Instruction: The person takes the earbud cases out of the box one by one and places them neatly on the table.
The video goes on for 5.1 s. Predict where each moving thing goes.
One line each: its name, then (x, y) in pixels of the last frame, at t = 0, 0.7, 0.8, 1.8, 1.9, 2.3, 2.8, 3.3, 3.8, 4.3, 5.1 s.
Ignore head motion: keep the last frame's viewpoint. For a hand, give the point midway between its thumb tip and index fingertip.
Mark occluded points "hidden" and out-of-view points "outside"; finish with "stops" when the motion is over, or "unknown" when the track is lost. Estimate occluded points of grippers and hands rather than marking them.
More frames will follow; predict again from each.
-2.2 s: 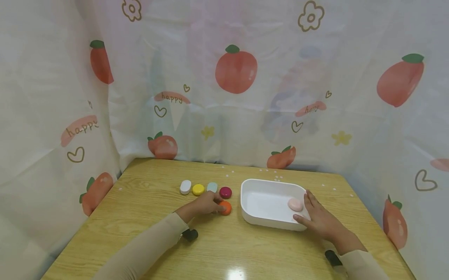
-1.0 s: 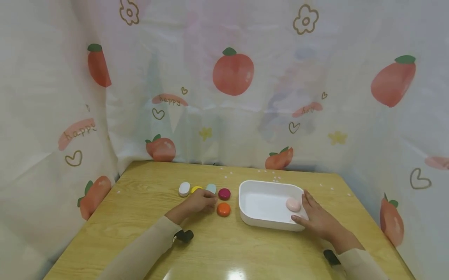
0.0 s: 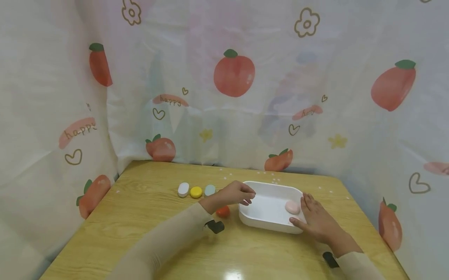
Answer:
left hand: (262, 195) (277, 199) (278, 200) (293, 210) (294, 211) (297, 213) (302, 215) (303, 216) (302, 218) (302, 217) (298, 215)

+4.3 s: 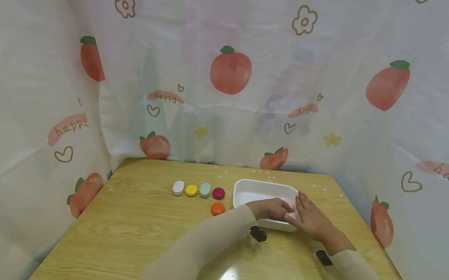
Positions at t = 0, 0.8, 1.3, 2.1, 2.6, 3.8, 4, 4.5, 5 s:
pink oval earbud case: hidden (288, 211) (282, 208) (273, 201) (264, 198) (243, 192) (235, 193) (222, 195) (216, 200)
left hand: (297, 215) (293, 213) (287, 209) (279, 201) (271, 197) (249, 192) (242, 192) (229, 195) (223, 197)

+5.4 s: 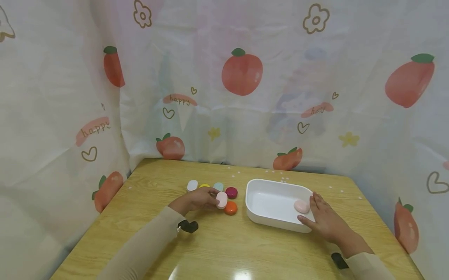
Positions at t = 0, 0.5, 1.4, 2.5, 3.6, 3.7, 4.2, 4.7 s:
left hand: (229, 198) (226, 200) (224, 202) (223, 202) (247, 188) (251, 187) (264, 186) (278, 187)

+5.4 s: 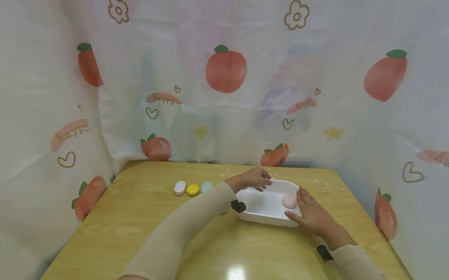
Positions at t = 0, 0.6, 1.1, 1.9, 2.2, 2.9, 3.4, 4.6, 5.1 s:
pink round earbud case: (289, 201) (289, 201) (289, 201) (289, 201) (290, 202) (291, 203) (291, 204) (279, 194) (271, 191)
left hand: (279, 181) (285, 187) (289, 192) (294, 199) (296, 199) (296, 202) (293, 200) (287, 194) (280, 190)

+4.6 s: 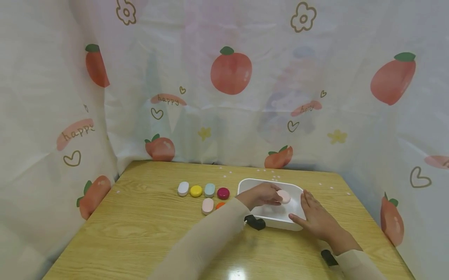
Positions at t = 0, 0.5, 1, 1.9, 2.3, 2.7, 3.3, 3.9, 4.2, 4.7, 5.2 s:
pink round earbud case: (283, 197) (275, 194) (264, 191) (247, 189) (235, 189) (222, 190) (208, 192) (198, 198) (193, 201) (190, 204) (192, 206)
left hand: (291, 197) (284, 193) (273, 190) (255, 188) (243, 188) (231, 189) (216, 191) (206, 196) (203, 198) (199, 202) (201, 204)

